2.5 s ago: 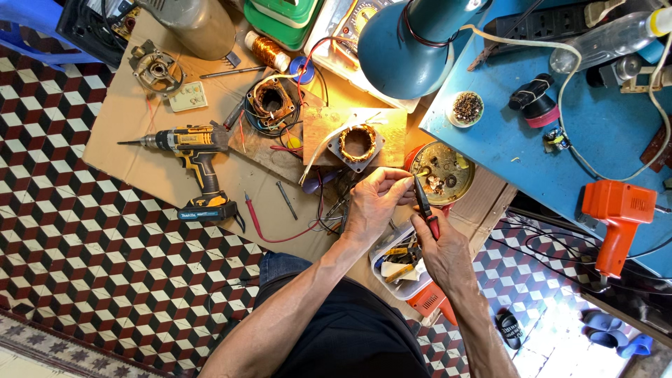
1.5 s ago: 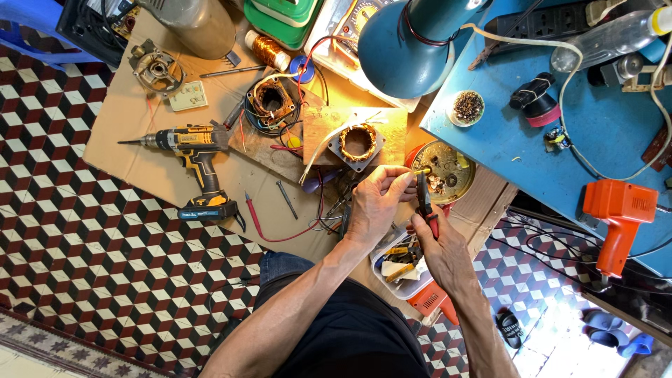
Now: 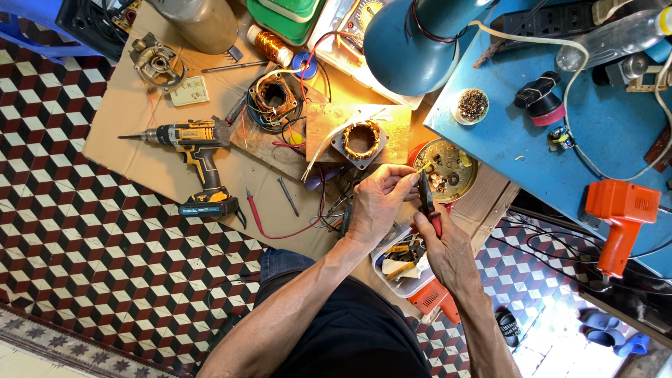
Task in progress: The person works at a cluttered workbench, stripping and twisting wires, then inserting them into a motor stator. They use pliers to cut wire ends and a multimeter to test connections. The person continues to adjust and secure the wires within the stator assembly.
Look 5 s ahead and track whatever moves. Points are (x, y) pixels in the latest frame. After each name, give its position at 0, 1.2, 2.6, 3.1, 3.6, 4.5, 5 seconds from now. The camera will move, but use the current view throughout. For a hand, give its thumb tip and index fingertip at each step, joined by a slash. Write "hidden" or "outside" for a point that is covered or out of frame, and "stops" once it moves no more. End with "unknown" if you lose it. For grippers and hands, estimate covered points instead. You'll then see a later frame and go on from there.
red and black pliers: (428, 203) (427, 203) (552, 178) stops
small yellow wire sleeve: (421, 170) (417, 172) (408, 172) (411, 144) hidden hidden hidden
left hand: (414, 178)/(415, 175) (411, 179)/(411, 176) (404, 181)/(400, 175) (372, 144)/(368, 106) (378, 140)/(373, 110) (371, 123)/(367, 114) (366, 121)/(371, 116)
right hand: (419, 217)/(419, 200) (421, 217)/(425, 200) (415, 177)/(412, 169) (414, 153)/(412, 142) (405, 135)/(409, 123) (401, 132)/(405, 121) (401, 130)/(405, 122)

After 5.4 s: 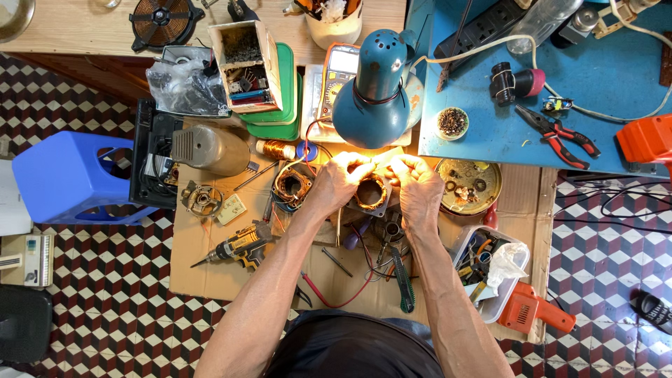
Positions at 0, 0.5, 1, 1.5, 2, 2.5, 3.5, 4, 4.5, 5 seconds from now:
right hand: (395, 162)/(395, 155) (390, 165)/(389, 159) (387, 166)/(383, 159) (383, 169)/(379, 162) (383, 171)/(379, 164) (382, 169)/(378, 163) (382, 169)/(378, 165) (381, 178)/(376, 169) (379, 180)/(377, 170) (380, 173)/(376, 167)

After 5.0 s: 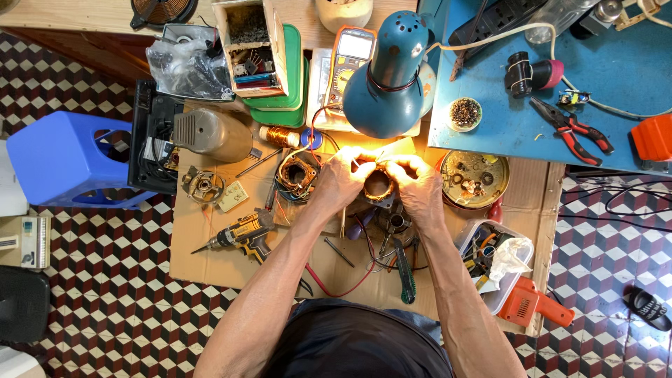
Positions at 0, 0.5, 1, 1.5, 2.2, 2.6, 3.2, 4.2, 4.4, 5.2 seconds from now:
left hand: (372, 165)/(372, 159) (370, 164)/(371, 159) (373, 175)/(369, 160) (368, 172)/(370, 153) (368, 172)/(369, 161) (370, 170)/(370, 159) (372, 181)/(374, 169) (439, 261)/(437, 243) (439, 259)/(436, 240) (421, 243)/(419, 227)
right hand: (389, 165)/(385, 159) (386, 165)/(383, 160) (393, 172)/(396, 145) (390, 160)/(387, 150) (391, 165)/(387, 156) (398, 165)/(394, 152) (509, 194)/(506, 183) (584, 125)/(588, 115) (573, 127)/(580, 121) (452, 224)/(451, 221)

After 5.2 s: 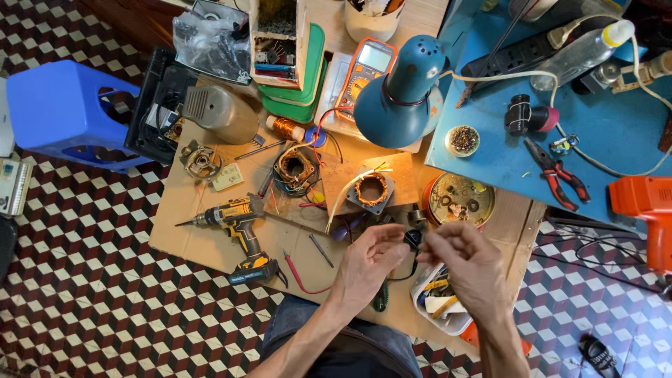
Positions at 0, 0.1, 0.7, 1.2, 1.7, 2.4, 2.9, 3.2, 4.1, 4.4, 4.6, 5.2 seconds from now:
copper-wound stator with white lead: (371, 190) (371, 190) (371, 190) (371, 190) (366, 205) (367, 208) (365, 209) (364, 208) (361, 204) (363, 200) (365, 195) (366, 194)
small yellow wire sleeve: hidden (392, 240) (353, 242) (358, 236) (402, 179) (385, 175) (382, 180) (382, 182) (382, 178) (388, 167) (379, 170) hidden
left hand: (400, 250)/(401, 235) (387, 254)/(390, 238) (333, 236)/(348, 243) (345, 235)/(353, 239) (356, 202)/(348, 175) (356, 191)/(358, 179) (355, 189)/(358, 177) (356, 185)/(359, 174) (369, 196)/(363, 164) (373, 219)/(356, 165) (374, 212)/(359, 165) (360, 188)/(364, 170)
right hand: (433, 238)/(432, 236) (398, 247)/(399, 246) (375, 248)/(366, 242) (371, 241)/(366, 241) (411, 184)/(405, 185) (394, 178)/(388, 179) (392, 183)/(388, 186) (392, 186)/(388, 187) (392, 182)/(389, 184) (398, 172)/(391, 173) (389, 173)/(385, 176) (392, 178)/(389, 182)

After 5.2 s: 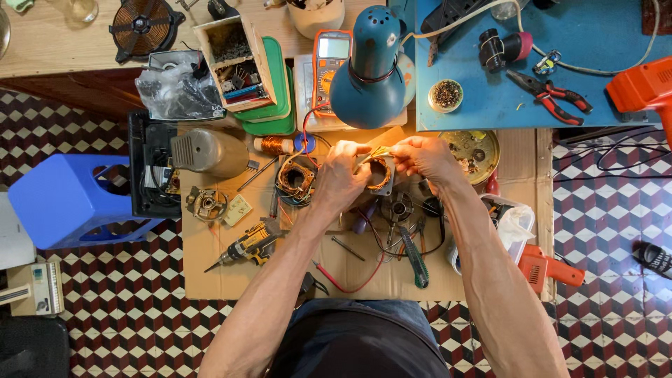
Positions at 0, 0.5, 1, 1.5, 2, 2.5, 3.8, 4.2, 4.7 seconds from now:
left hand: (367, 168)/(366, 149) (366, 163)/(365, 152) (380, 157)/(371, 136) (385, 150)/(378, 143) (382, 149)/(376, 142) (384, 150)/(379, 143) (373, 162)/(368, 151) stops
right hand: (396, 148)/(394, 153) (394, 167)/(390, 171) (389, 161)/(387, 165) (391, 162)/(387, 166) (388, 159)/(389, 161) (387, 158)/(388, 160) (391, 159)/(392, 156) stops

